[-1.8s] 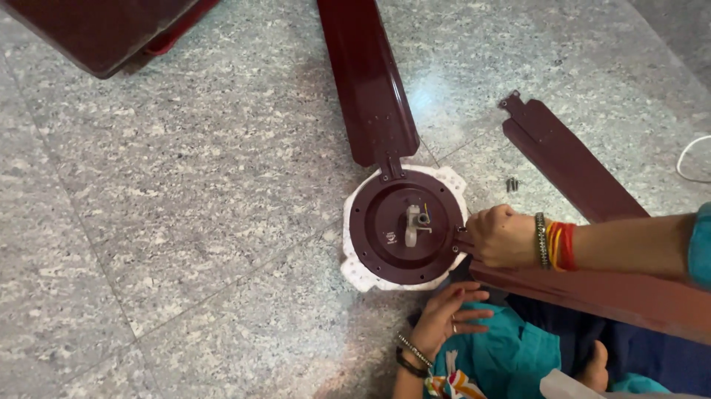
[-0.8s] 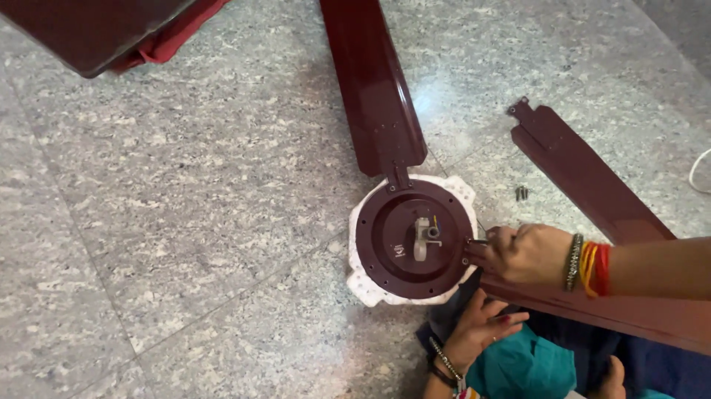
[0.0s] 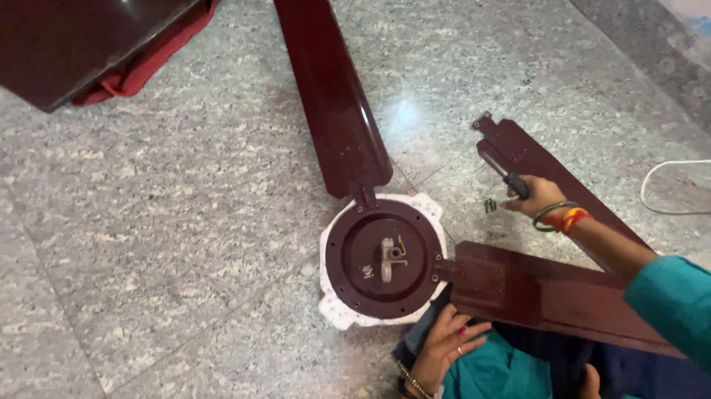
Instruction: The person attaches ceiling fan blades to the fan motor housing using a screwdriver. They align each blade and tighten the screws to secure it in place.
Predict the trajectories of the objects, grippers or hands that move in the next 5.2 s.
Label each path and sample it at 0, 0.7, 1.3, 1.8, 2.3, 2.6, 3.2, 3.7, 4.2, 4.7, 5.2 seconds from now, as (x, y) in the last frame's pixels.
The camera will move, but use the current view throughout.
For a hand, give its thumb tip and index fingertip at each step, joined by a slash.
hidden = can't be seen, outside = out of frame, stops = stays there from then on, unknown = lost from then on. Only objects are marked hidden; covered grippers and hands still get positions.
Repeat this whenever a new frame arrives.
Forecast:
black-handled screwdriver: (509, 177) (501, 185) (434, 256) (427, 272) (430, 267) (430, 267) (425, 280) (461, 260) (476, 262) (468, 267) (454, 274)
small metal screw: (485, 206) (482, 202) hidden hidden hidden hidden hidden (430, 278) stops
right hand: (502, 205)/(512, 192) (495, 207)/(503, 197) (439, 276)/(440, 264) (437, 282)/(429, 265) (439, 281)/(434, 263) (440, 280)/(433, 263) (439, 276)/(432, 268) (475, 273)/(456, 253) (490, 272)/(471, 256) (489, 271)/(466, 261) (473, 285)/(454, 263)

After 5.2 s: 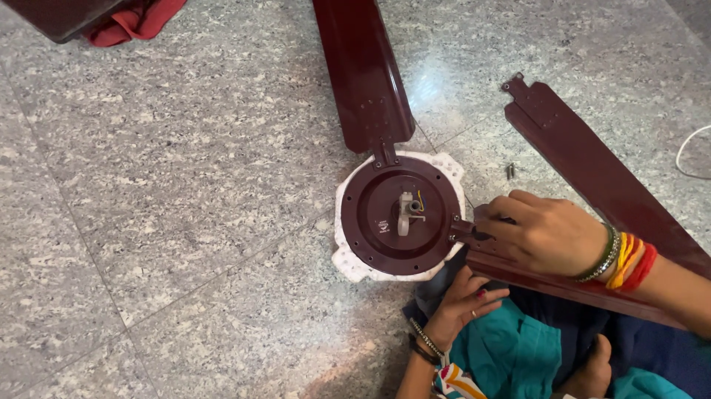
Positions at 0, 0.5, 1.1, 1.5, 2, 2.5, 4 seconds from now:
right hand: (498, 245)/(481, 222) (487, 263)/(483, 231) (482, 244)/(484, 215) (475, 252)/(482, 219) (473, 228)/(493, 207) (473, 231)/(496, 210) (480, 229)/(498, 207)

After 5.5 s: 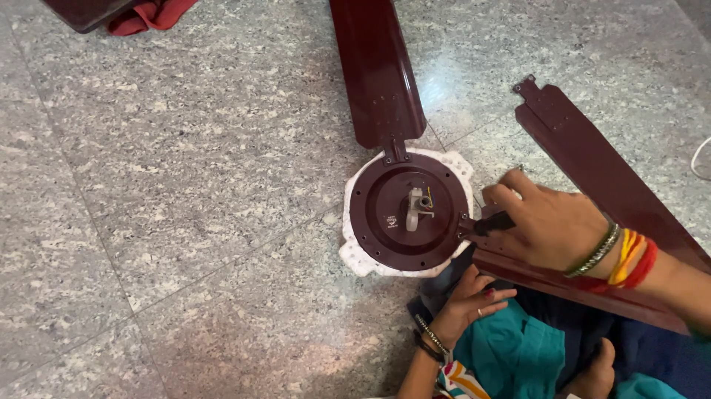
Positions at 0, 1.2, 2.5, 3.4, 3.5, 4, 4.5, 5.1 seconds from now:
black-handled screwdriver: (489, 225) (488, 231) (491, 229) (488, 231) (483, 235) (480, 236) (472, 233) (471, 233)
right hand: (495, 237)/(492, 201) (507, 237)/(510, 206) (495, 232)/(508, 211) (491, 251)/(501, 222) (481, 248)/(499, 230) (495, 248)/(498, 229) (486, 247)/(483, 226) (496, 248)/(500, 232)

